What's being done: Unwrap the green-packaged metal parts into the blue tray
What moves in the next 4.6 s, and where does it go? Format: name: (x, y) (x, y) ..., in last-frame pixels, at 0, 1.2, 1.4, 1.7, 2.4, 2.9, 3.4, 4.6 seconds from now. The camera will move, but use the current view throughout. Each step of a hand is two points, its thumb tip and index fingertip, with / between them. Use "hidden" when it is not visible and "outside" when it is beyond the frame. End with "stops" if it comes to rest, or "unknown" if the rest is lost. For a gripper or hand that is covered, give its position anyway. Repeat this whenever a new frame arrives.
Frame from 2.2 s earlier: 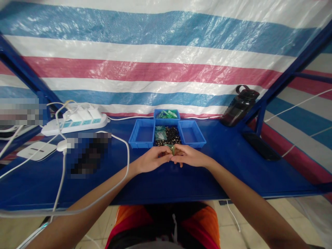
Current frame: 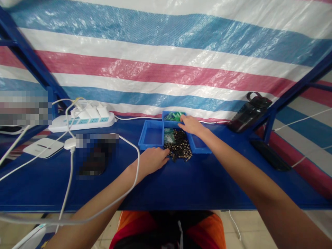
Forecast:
small green plastic packet: (169, 138) (188, 139) (187, 142) (184, 151) (184, 167) (183, 168) (182, 170) (185, 171)
left hand: (168, 158)/(166, 158) (175, 161)/(173, 161) (181, 156)/(179, 156) (181, 155)/(175, 160) (183, 167)/(184, 167) (181, 170)/(184, 170) stops
right hand: (179, 123)/(181, 120) (192, 139)/(196, 140) (192, 142)/(196, 142) (188, 157)/(189, 155) (189, 176)/(182, 171) (186, 162)/(185, 169) (186, 169)/(185, 172) (190, 170)/(190, 173)

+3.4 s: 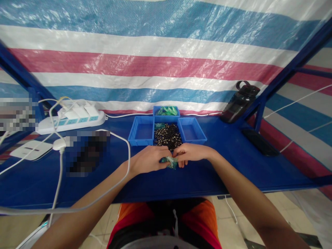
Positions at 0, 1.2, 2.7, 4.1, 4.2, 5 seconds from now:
small green plastic packet: (170, 162) (174, 163) (172, 158) stops
left hand: (170, 163)/(170, 162) (170, 162)/(171, 162) (165, 156)/(165, 153) (171, 159)/(161, 168) (172, 160)/(161, 170) (170, 156)/(170, 146)
right hand: (175, 161)/(174, 164) (179, 161)/(179, 165) (175, 158)/(181, 164) (177, 162)/(178, 158) (176, 161)/(177, 158) (175, 158)/(182, 164)

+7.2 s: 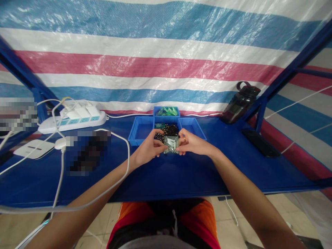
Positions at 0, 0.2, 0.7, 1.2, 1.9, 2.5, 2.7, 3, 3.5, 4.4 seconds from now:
small green plastic packet: (171, 144) (170, 145) (172, 145) (186, 111) (168, 110) hidden hidden hidden hidden hidden
small green plastic packet: (160, 126) (160, 126) (160, 126) (160, 126) (160, 126) (158, 126) (158, 125) (165, 118) (181, 128) (182, 129)
left hand: (169, 147)/(164, 136) (168, 146)/(164, 138) (167, 145)/(167, 147) (162, 146)/(160, 147) (163, 150)/(163, 152) (162, 152)/(160, 155) (160, 156)/(157, 158) (161, 156)/(158, 157) (174, 166)/(174, 164) (179, 164)/(182, 155)
right hand: (175, 150)/(180, 140) (177, 151)/(175, 142) (174, 144)/(178, 148) (188, 110)/(190, 113) (170, 110)/(169, 109) (158, 130)/(160, 126) (158, 127)/(160, 125) (167, 117)/(167, 119) (186, 126)/(184, 128) (186, 127)/(184, 128)

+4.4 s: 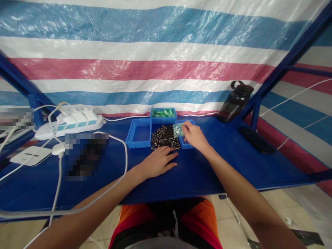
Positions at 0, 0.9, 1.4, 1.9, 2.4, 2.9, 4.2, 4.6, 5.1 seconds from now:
small green plastic packet: (178, 130) (179, 128) (179, 128) (179, 131) (184, 124) (185, 123) (167, 155) (168, 154) (169, 157)
left hand: (177, 165)/(180, 155) (180, 169)/(183, 155) (164, 160)/(157, 164) (164, 156)/(164, 155) (151, 137)/(149, 132) (155, 141)/(152, 139) (164, 154)/(162, 155) (166, 156)/(162, 158) (166, 165)/(167, 158)
right hand: (183, 127)/(180, 129) (183, 125)/(182, 129) (183, 124)/(185, 128) (181, 126)/(183, 130) (189, 122)/(188, 124) (190, 121)/(188, 124) (169, 154)/(171, 151) (169, 153)/(170, 157) (171, 160)/(165, 150)

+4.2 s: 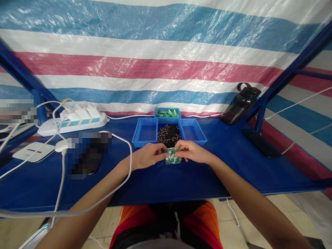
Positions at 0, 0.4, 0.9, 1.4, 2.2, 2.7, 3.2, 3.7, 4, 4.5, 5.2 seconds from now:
small green plastic packet: (173, 156) (173, 155) (174, 158) (175, 157) (172, 158) (174, 154) (172, 159) (172, 159) (174, 155) (172, 148) (172, 153)
left hand: (169, 155)/(166, 155) (171, 157)/(167, 159) (171, 166)/(172, 159) (170, 158)/(169, 155) (172, 163)/(169, 162) (174, 153)/(171, 155) (174, 156)/(173, 148) (174, 159)/(167, 162) (174, 152)/(173, 156) (173, 154)/(170, 145) (171, 152)/(168, 153)
right hand: (174, 155)/(175, 152) (174, 154)/(174, 158) (176, 162)/(170, 151) (176, 158)/(171, 149) (174, 160)/(174, 156) (177, 155)/(176, 147) (174, 156)/(173, 152) (175, 158)/(177, 156) (176, 158)/(181, 155) (174, 153)/(176, 157) (175, 157)/(178, 158)

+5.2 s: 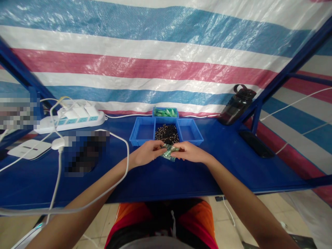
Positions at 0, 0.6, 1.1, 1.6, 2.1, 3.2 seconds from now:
small green plastic packet: (169, 151) (168, 145) (172, 144) (171, 145) hidden hidden
left hand: (167, 150)/(165, 152) (167, 147)/(165, 144) (171, 153)/(173, 154) (165, 145)/(164, 148) (133, 133)/(135, 130) (103, 156)/(75, 138)
right hand: (171, 156)/(174, 157) (173, 153)/(174, 151) (169, 152)/(169, 155) (173, 149)/(176, 152) (172, 112)/(173, 113) (195, 124)/(193, 120)

